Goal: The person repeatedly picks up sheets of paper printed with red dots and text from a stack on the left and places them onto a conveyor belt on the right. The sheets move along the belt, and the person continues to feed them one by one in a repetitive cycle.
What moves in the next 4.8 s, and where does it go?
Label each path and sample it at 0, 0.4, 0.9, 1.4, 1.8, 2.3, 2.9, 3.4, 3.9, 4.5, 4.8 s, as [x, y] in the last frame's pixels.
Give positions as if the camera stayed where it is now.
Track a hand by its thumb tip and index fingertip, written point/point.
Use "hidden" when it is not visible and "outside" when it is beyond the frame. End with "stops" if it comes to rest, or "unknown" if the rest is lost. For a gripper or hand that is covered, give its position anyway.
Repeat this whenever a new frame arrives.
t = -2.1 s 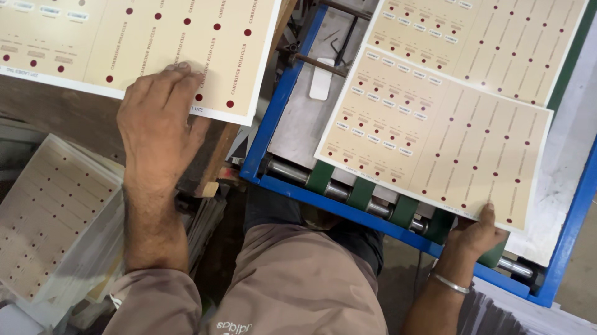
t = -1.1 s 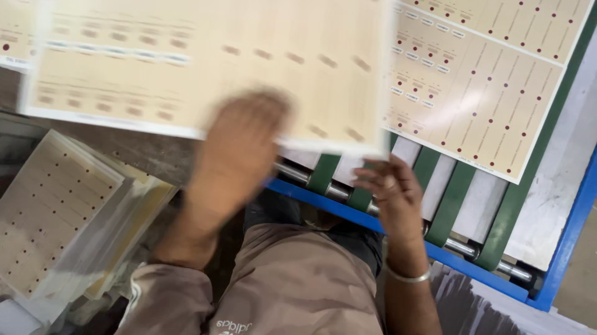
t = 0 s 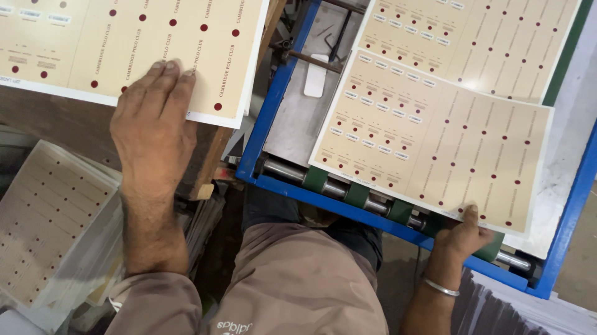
beige printed sheet with red dots: [432, 141] [437, 125] [466, 32] [466, 32] [466, 32] [466, 32] [466, 32] [466, 32] [466, 32] hidden hidden
beige printed sheet with red dots: [112, 45] [120, 50] [114, 43] [306, 91] [444, 125] [431, 144] [433, 115] [466, 22] stops
beige printed sheet with red dots: hidden hidden hidden [58, 38] [58, 38] [117, 41] [112, 53] [112, 50] [229, 82] [446, 122] [431, 133]
beige printed sheet with red dots: hidden hidden hidden hidden hidden hidden hidden hidden [25, 31] [101, 37] [110, 40]
left hand: [184, 101]/[188, 75] [181, 102]/[192, 88] [187, 105]/[195, 71] [291, 166]/[284, 127] [205, 87]/[202, 70] [187, 94]/[193, 73] [195, 95]/[190, 80] [188, 110]/[192, 81] [344, 201]/[351, 157] [197, 102]/[189, 66] [187, 95]/[190, 76]
right hand: [473, 208]/[480, 209] [477, 191]/[472, 185] [420, 179]/[413, 167] [426, 160]/[436, 142] [491, 196]/[503, 202] [478, 217]/[484, 215] [492, 183]/[498, 175] [449, 183]/[437, 175] [370, 166]/[374, 140] [498, 195]/[506, 207] [489, 203]/[498, 209]

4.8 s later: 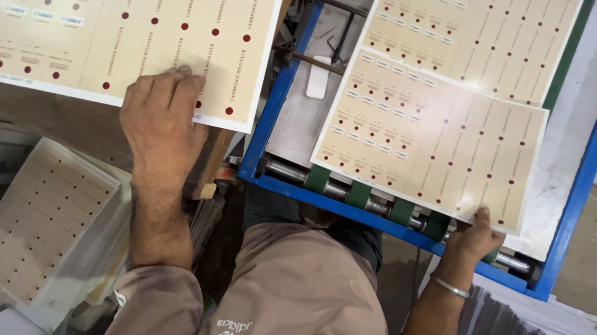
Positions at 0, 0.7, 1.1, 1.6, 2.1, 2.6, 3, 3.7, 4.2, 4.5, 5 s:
beige printed sheet with red dots: [431, 140] [477, 37] [477, 37] [477, 37] [477, 37] [477, 37] [477, 37] [477, 37] hidden hidden hidden
beige printed sheet with red dots: [121, 47] [123, 40] [249, 89] [447, 125] [432, 148] [436, 127] [466, 33] stops
beige printed sheet with red dots: hidden hidden [36, 32] [36, 32] [133, 43] [127, 49] [121, 37] [352, 98] [436, 149] [430, 141] [456, 43]
beige printed sheet with red dots: hidden hidden hidden hidden hidden hidden hidden [95, 38] [125, 44] stops
left hand: [193, 100]/[197, 82] [181, 92]/[191, 68] [343, 197]/[353, 161] [211, 96]/[192, 51] [191, 103]/[202, 82] [193, 99]/[203, 80] [163, 88]/[162, 63] [287, 162]/[276, 122] [202, 100]/[207, 80] [197, 104]/[207, 86] [191, 117]/[192, 85]
right hand: [485, 209]/[493, 215] [418, 188]/[410, 179] [373, 172]/[378, 143] [496, 194]/[506, 203] [482, 220]/[494, 224] [484, 193]/[483, 185] [414, 192]/[407, 183] [432, 163]/[440, 156] [470, 214]/[478, 219] [465, 208]/[474, 213] [445, 193]/[438, 184]

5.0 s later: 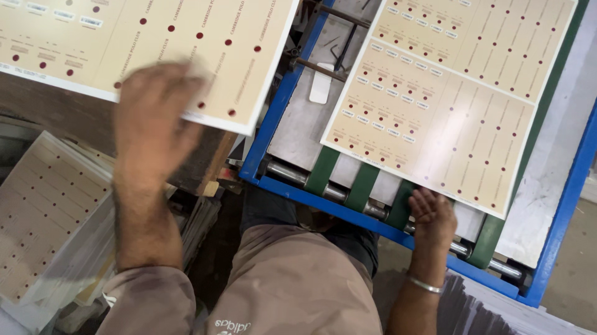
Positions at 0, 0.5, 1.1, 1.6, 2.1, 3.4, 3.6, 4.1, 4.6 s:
beige printed sheet with red dots: [135, 48] [270, 95] [437, 141] [417, 155] [423, 134] [466, 50] stops
beige printed sheet with red dots: hidden [53, 38] [53, 38] [118, 45] [121, 49] [431, 135] [428, 153] [415, 154] [421, 141]
beige printed sheet with red dots: hidden hidden hidden hidden hidden [108, 34] [118, 36] [98, 41] [98, 41]
left hand: [193, 119]/[196, 88] [332, 188]/[344, 160] [221, 100]/[215, 74] [191, 98]/[197, 77] [205, 103]/[204, 84] [207, 92]/[200, 70] [205, 93]/[203, 78] [211, 100]/[191, 72] [203, 104]/[188, 81]
right hand: [443, 198]/[436, 190] [370, 188]/[368, 159] [481, 204]/[487, 210] [464, 221]/[471, 218] [469, 199]/[469, 191] [478, 202]/[489, 205] [477, 222]/[485, 226] [471, 221]/[481, 218] [481, 205]/[474, 197]

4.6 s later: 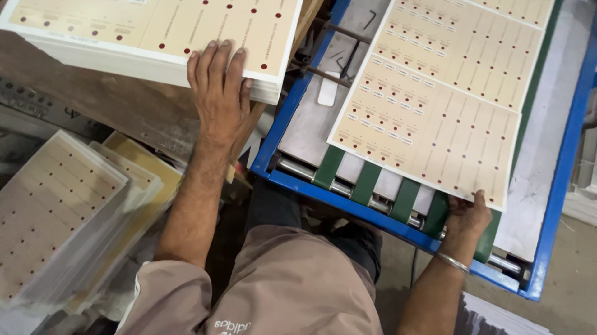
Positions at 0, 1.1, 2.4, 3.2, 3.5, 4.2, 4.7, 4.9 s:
beige printed sheet with red dots: [426, 130] [578, 8] [578, 8] [578, 8] [578, 8] hidden hidden hidden
beige printed sheet with red dots: [159, 23] [269, 61] [470, 102] [530, 13] stops
beige printed sheet with red dots: hidden outside outside outside [365, 41] [455, 137] [449, 120] [453, 111]
beige printed sheet with red dots: hidden hidden hidden [291, 28] [291, 28] [197, 1] [208, 3] [208, 5]
left hand: [249, 75]/[242, 52] [308, 132]/[313, 120] [264, 57]/[246, 31] [252, 36]/[259, 21] [405, 156]/[413, 142] [260, 68]/[265, 50] [272, 83]/[276, 52] [269, 87]/[273, 60]
right hand: [482, 191]/[475, 186] [398, 206]/[392, 186] [478, 172]/[484, 167] [455, 172]/[445, 163] [422, 141]/[419, 125] [494, 204]/[504, 210] [506, 180]/[497, 174] [491, 188]/[481, 183]

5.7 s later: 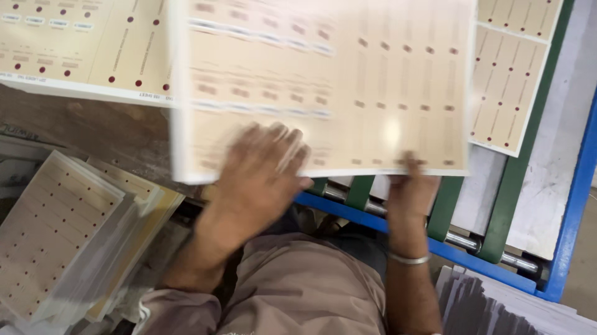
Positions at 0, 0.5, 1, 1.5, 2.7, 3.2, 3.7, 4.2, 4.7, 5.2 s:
beige printed sheet with red dots: [322, 84] [437, 139] [422, 127] [458, 27] [458, 27] [458, 27] [458, 27] [458, 27] [458, 27] hidden
beige printed sheet with red dots: [89, 42] [126, 54] [134, 57] [130, 54] [446, 121] [430, 125] [469, 20] stops
beige printed sheet with red dots: hidden hidden hidden hidden [118, 44] [125, 50] [121, 53] [145, 49] [349, 82] [434, 133]
beige printed sheet with red dots: hidden hidden hidden hidden hidden hidden hidden hidden [109, 39] [125, 50]
left hand: [309, 176]/[302, 148] [200, 102]/[200, 80] [207, 100]/[199, 86] [207, 106]/[199, 87] [207, 104]/[199, 80] [197, 103]/[203, 87] [203, 112]/[197, 85] [207, 118]/[222, 82] [274, 144]/[254, 102] [202, 104]/[201, 76]
right hand: [407, 157]/[421, 146] [481, 207]/[491, 213] [472, 196]/[482, 198] [472, 182]/[464, 178] [501, 195]/[513, 195] [487, 201]/[499, 203] [477, 191]/[471, 185] [401, 169]/[395, 152] [441, 154]/[454, 141] [492, 212]/[503, 217]

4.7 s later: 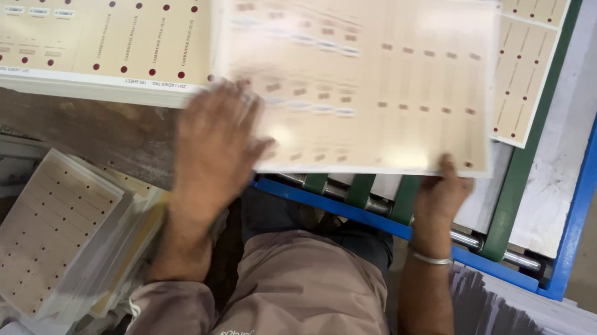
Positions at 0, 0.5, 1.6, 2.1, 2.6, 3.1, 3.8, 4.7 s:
beige printed sheet with red dots: [354, 84] [440, 135] [468, 25] stops
beige printed sheet with red dots: [103, 35] [120, 46] [126, 47] [241, 72] [442, 112] [425, 138] [436, 106] [436, 106]
beige printed sheet with red dots: hidden hidden hidden [46, 33] [108, 39] [124, 46] [128, 33] [436, 122]
left hand: [275, 144]/[254, 101] [202, 102]/[200, 74] [196, 129]/[202, 94] [327, 175]/[334, 144] [202, 99]/[195, 76] [193, 94]/[191, 78] [173, 89]/[174, 65] [209, 91]/[200, 71]
right hand: [445, 154]/[459, 140] [494, 211]/[505, 217] [463, 197]/[460, 190] [350, 164]/[346, 140] [499, 183]/[510, 187] [491, 203]/[499, 201] [466, 195]/[463, 189] [492, 188]/[504, 192]

